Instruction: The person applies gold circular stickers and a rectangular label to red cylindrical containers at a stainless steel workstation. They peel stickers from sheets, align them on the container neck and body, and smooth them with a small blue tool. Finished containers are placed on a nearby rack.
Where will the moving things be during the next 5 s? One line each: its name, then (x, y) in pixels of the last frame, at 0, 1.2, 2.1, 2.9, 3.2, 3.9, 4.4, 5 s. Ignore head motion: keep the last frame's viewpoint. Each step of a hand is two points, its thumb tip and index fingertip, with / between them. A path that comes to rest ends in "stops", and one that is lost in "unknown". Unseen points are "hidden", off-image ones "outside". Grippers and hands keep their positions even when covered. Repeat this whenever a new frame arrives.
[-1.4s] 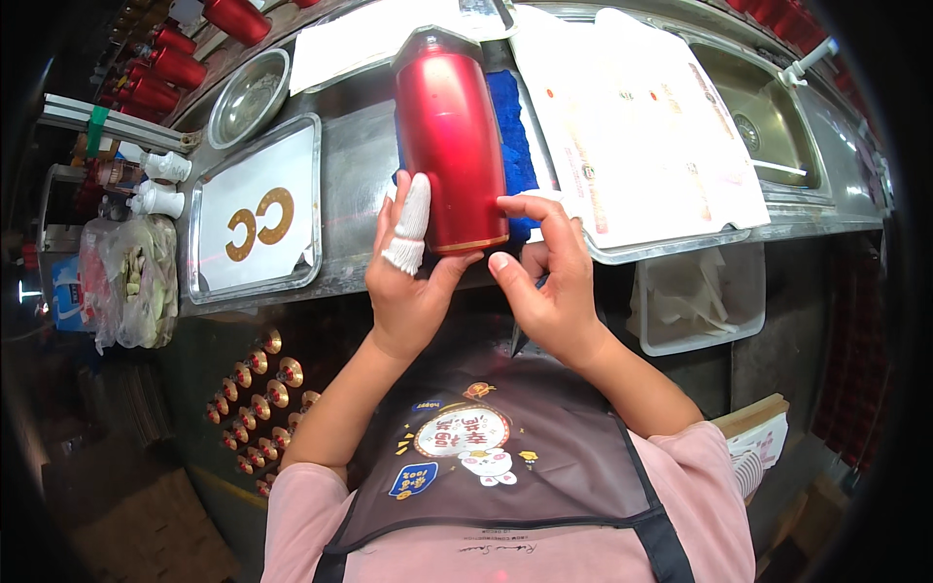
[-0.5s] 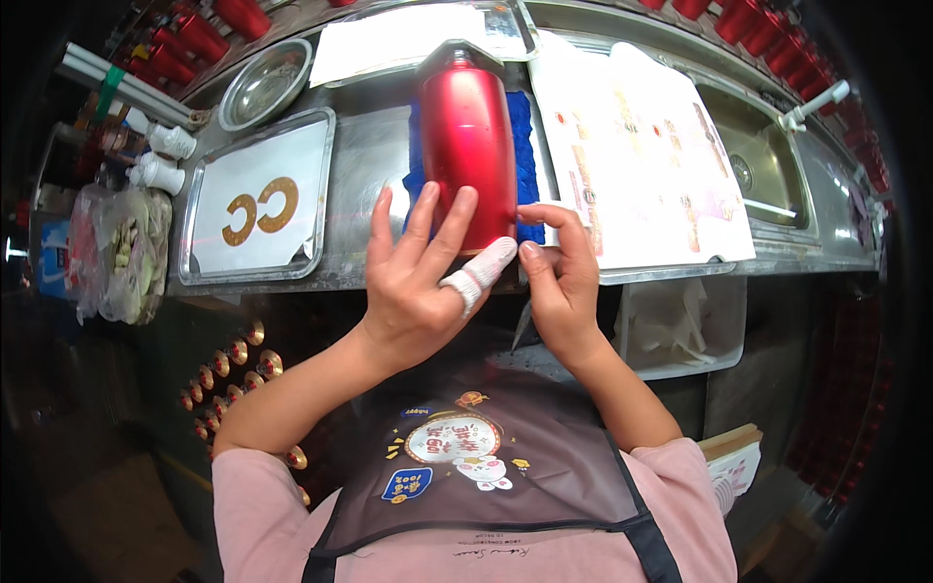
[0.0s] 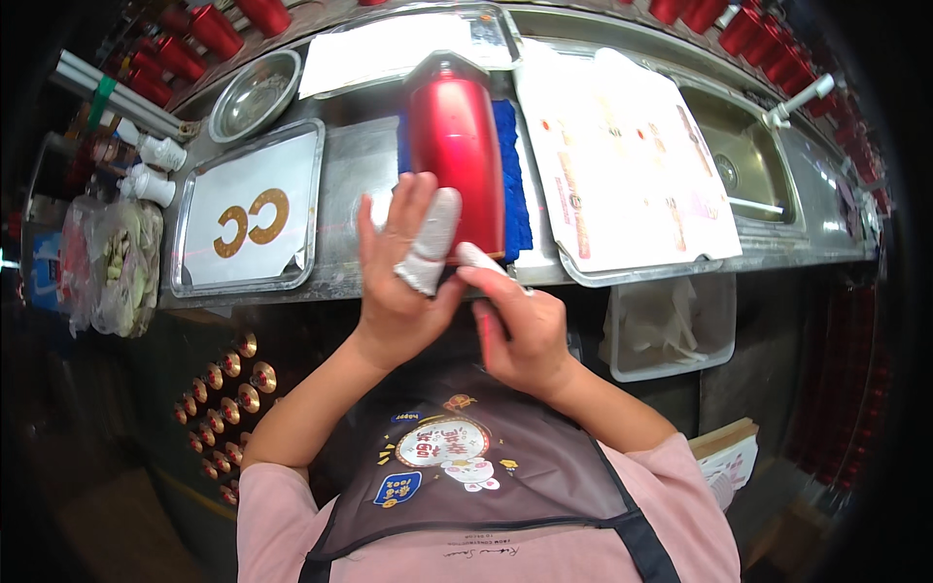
gold-lettered label decal: (656, 138) (656, 138) (665, 149) (729, 163) (714, 118) (452, 58) (462, 163) (460, 171)
small blue scraper: hidden (600, 158) (711, 161) (755, 196) (744, 158) (540, 131) (545, 285) (563, 290)
left hand: (456, 268)/(454, 198) (458, 268)/(449, 194) (456, 272)/(451, 201) (463, 275)/(460, 203) (474, 270)/(461, 189) (353, 76)/(405, 83) (408, 192)/(383, 145) (394, 202)/(351, 152)
right hand: (485, 305)/(468, 266) (599, 171)/(604, 144) (680, 133)/(689, 141) (745, 153)/(748, 160) (720, 86)/(718, 89) (496, 19)/(507, 35) (517, 183)/(532, 185) (547, 196)/(555, 162)

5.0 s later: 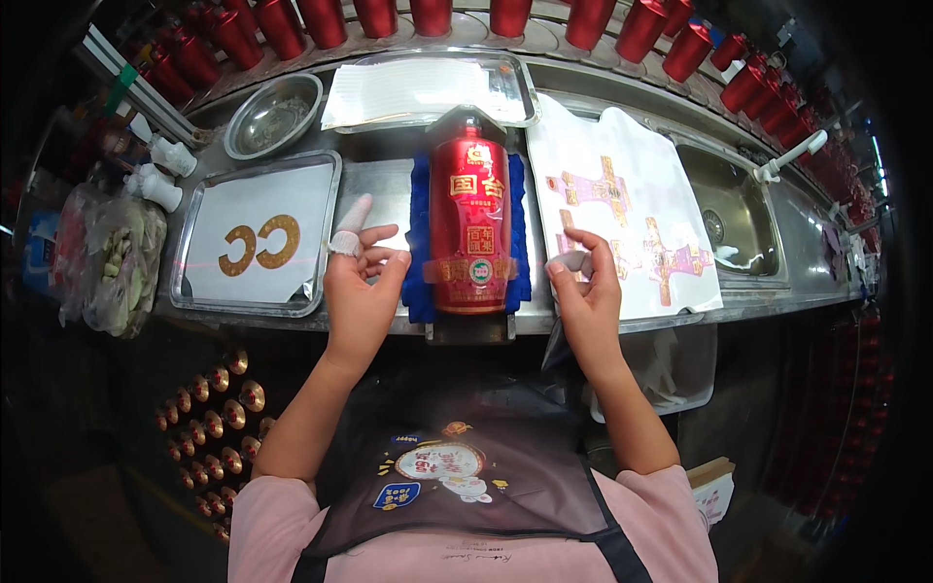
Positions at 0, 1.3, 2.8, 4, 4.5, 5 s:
left hand: (413, 253)/(375, 198) (448, 277)/(396, 199) (469, 289)/(455, 199) (460, 289)/(443, 198) stops
right hand: (550, 261)/(560, 230) (489, 266)/(500, 182) (483, 270)/(486, 192) (490, 283)/(490, 207) stops

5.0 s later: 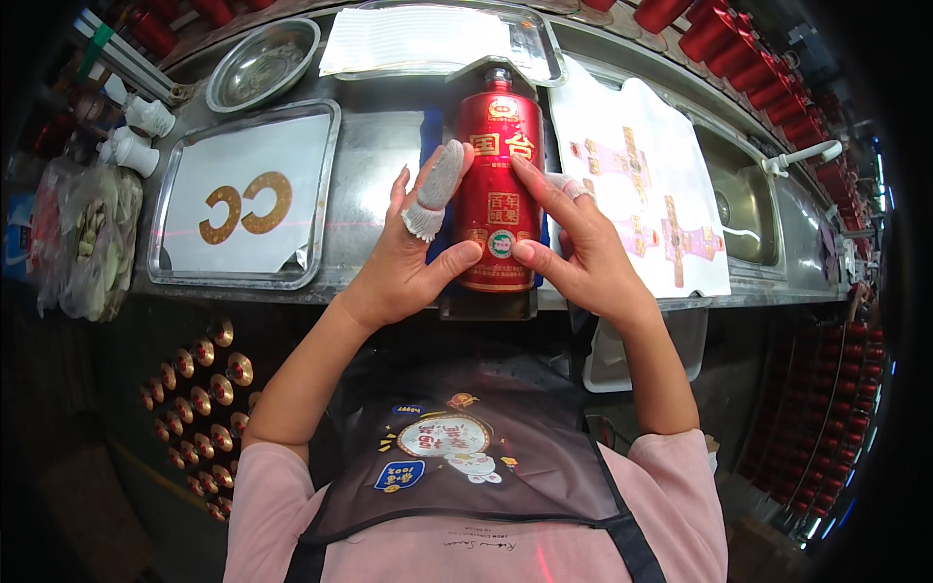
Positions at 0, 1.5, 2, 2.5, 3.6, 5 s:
small blue scraper: hidden hidden (576, 307) (585, 317) (595, 227) (543, 134)
left hand: (482, 257)/(464, 155) (492, 266)/(480, 163) (491, 259)/(476, 156) (484, 256)/(469, 155) (494, 293)/(446, 172) (467, 230)/(424, 158)
right hand: (514, 251)/(521, 164) (510, 253)/(518, 155) (509, 240)/(523, 146) (522, 255)/(525, 168) (579, 251)/(593, 224) (536, 143)/(543, 123)

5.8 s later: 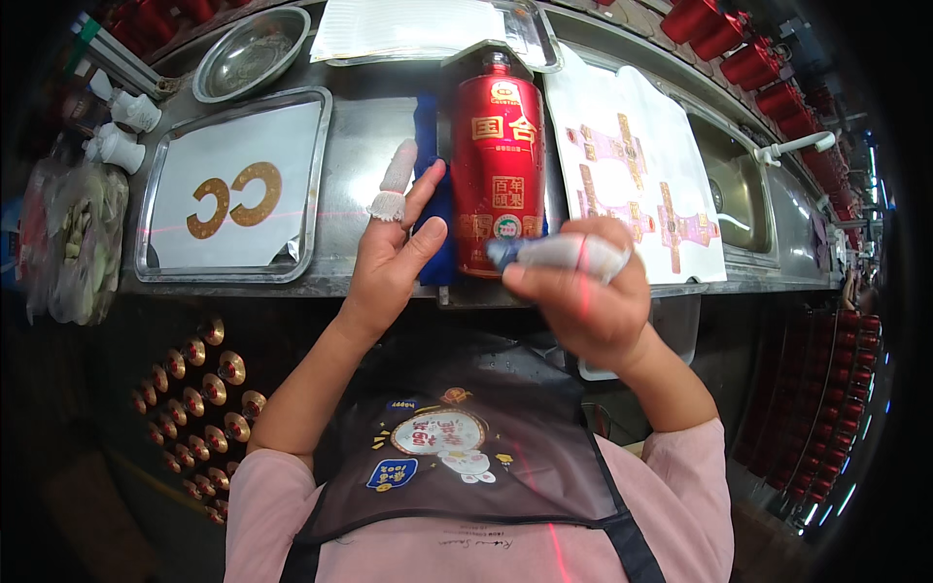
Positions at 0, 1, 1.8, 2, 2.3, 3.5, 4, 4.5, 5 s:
gold-lettered label decal: (506, 182) (488, 183) (472, 182) (468, 182) (469, 179) (525, 179) (533, 172) (524, 183) (527, 194)
small blue scraper: (509, 254) (568, 244) (544, 258) (575, 245) (552, 232) (569, 243) (439, 275) (509, 272) (540, 166)
left hand: (437, 225)/(411, 153) (504, 284)/(446, 147) unknown
right hand: (525, 282)/(515, 273) (558, 222)/(571, 223) (524, 252)/(549, 239) (557, 234)/(576, 231) (546, 212)/(562, 212) (552, 242)/(567, 231) (454, 271)/(437, 259) (512, 278)/(504, 260) (529, 175)/(542, 159)

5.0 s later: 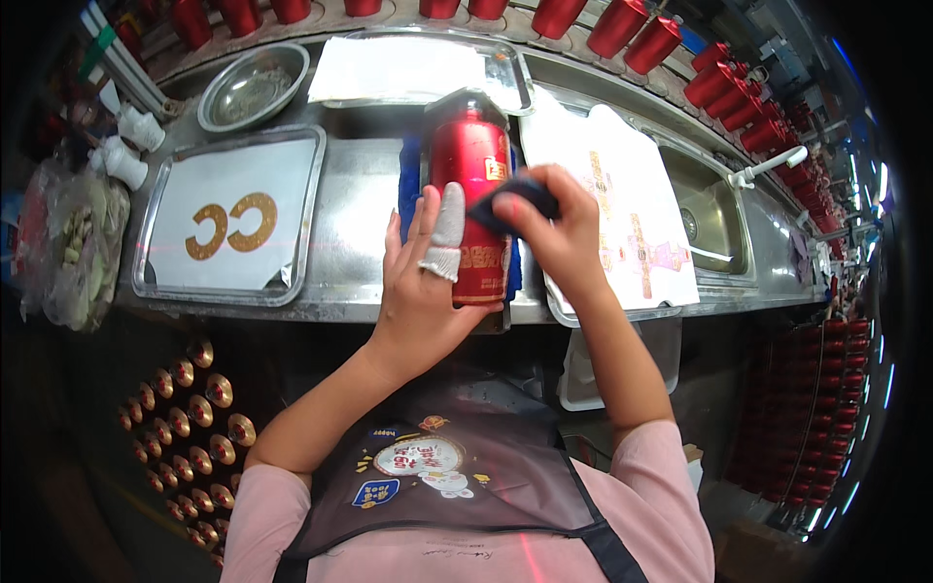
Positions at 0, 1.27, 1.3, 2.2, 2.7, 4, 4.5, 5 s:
red cylindrical bottle: (472, 204) (477, 208) (478, 208) (482, 210) (480, 211) (496, 206) (348, 354) (208, 445)
gold-lettered label decal: (499, 226) (469, 219) (471, 218) (453, 222) (453, 216) hidden hidden hidden
small blue scraper: (512, 201) (531, 222) (539, 208) (547, 257) (565, 239) (537, 280) hidden hidden
left hand: (491, 302)/(471, 206) (489, 316)/(461, 198) (490, 317)/(463, 196) (476, 318)/(489, 271) (479, 303)/(451, 215) (506, 100)/(474, 114) (231, 289)/(241, 278) (213, 432)/(207, 438)
right hand: (501, 210)/(514, 195) (523, 244)/(531, 226) (531, 226)/(541, 208) (543, 252)/(549, 256) (559, 223)/(561, 225) (522, 293)/(546, 215) (454, 351)/(405, 306) (305, 268)/(234, 216)

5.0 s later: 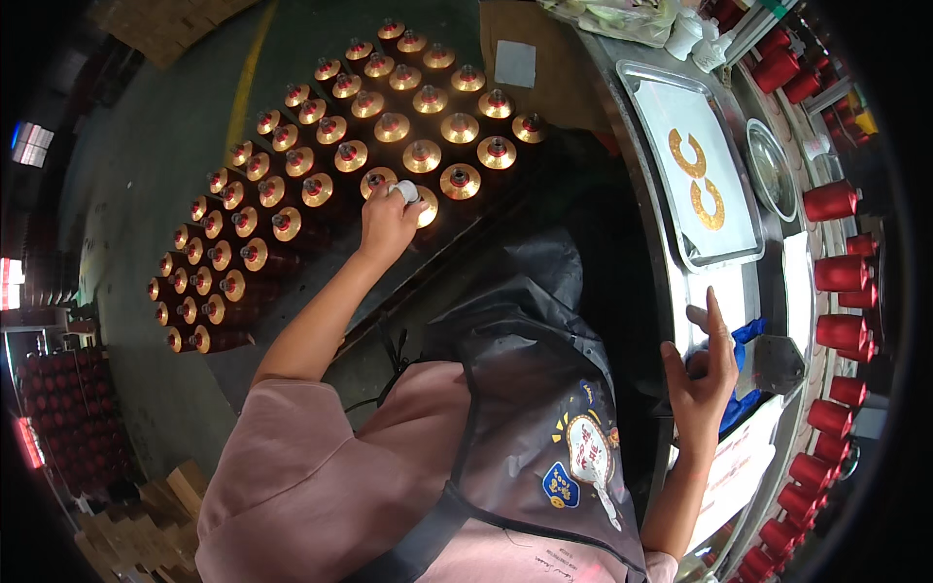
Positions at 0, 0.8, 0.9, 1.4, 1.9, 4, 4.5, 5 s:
small blue scraper: hidden hidden (733, 457) (755, 541) hidden outside (558, 544) (674, 544)
white paper strip: hidden hidden hidden hidden (776, 209) (580, 580) hidden hidden
left hand: (426, 205)/(415, 198) (427, 192)/(419, 183) (459, 155)/(454, 142) (775, 202)/(778, 193) (777, 210)/(778, 197) (695, 548)/(717, 546) (723, 384)/(739, 356) (779, 255)/(780, 239)
right hand: (672, 357)/(716, 292) (691, 437)/(696, 415) (704, 429)/(711, 408) (754, 449)/(768, 440) (785, 437)/(795, 435) outside (580, 547)/(580, 549) (702, 555)/(712, 555)

